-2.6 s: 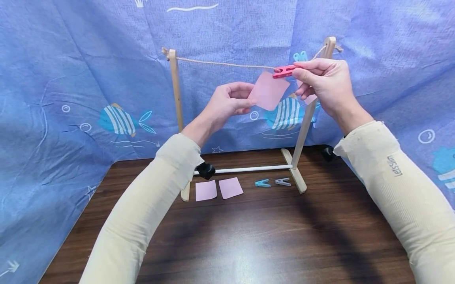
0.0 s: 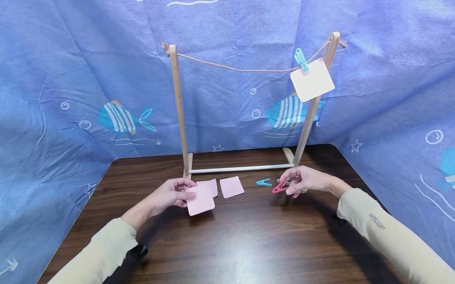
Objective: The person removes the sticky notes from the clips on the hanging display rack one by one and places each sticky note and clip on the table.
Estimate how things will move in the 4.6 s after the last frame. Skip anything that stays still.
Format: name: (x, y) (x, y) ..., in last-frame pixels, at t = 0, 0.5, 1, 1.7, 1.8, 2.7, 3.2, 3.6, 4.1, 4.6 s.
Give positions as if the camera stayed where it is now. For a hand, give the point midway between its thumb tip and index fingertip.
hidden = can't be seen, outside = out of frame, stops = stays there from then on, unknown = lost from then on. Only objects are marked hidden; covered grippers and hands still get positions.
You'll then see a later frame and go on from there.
pink sticky note: (200, 200) (202, 210) (203, 211) (203, 212) stops
red clothespin: (281, 187) (280, 193) (283, 196) (288, 198) stops
left hand: (195, 193) (196, 204) (197, 204) (193, 204) (193, 204) (189, 207) (195, 201) (197, 191) (205, 178) (216, 160)
right hand: (285, 190) (285, 196) (287, 198) (292, 200) (293, 200) (293, 194) (292, 189) (291, 179) (291, 163) (292, 149)

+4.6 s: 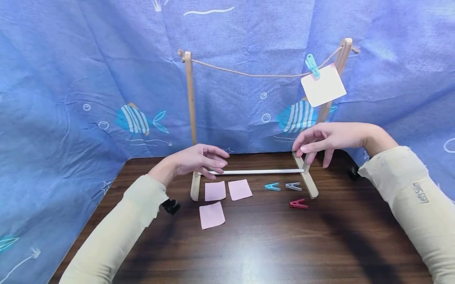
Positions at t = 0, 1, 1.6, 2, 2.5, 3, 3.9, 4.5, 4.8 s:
pink sticky note: (323, 85) (323, 85) (323, 85) (321, 85) (313, 83) (306, 80) (309, 89) (304, 89) (302, 90)
left hand: (225, 162) (240, 107) (256, 86) (274, 92) (287, 92) (295, 86) (302, 93) (299, 95) (298, 96)
right hand: (301, 153) (340, 65) (343, 56) (339, 60) (333, 65) (325, 69) (319, 66) (323, 70) (326, 63)

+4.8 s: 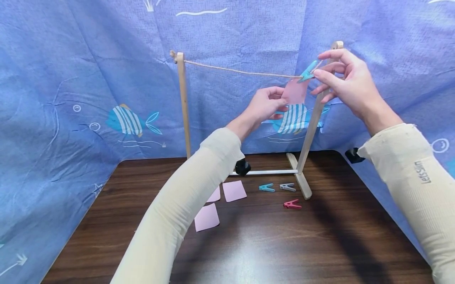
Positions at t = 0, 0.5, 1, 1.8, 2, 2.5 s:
pink sticky note: (295, 92) (291, 91) (290, 90) (291, 92) (292, 92) (285, 101)
left hand: (291, 97) (288, 94) (287, 93) (286, 96) (285, 96) (276, 102)
right hand: (318, 65) (310, 77) (313, 77) (313, 78) (314, 75) (321, 73)

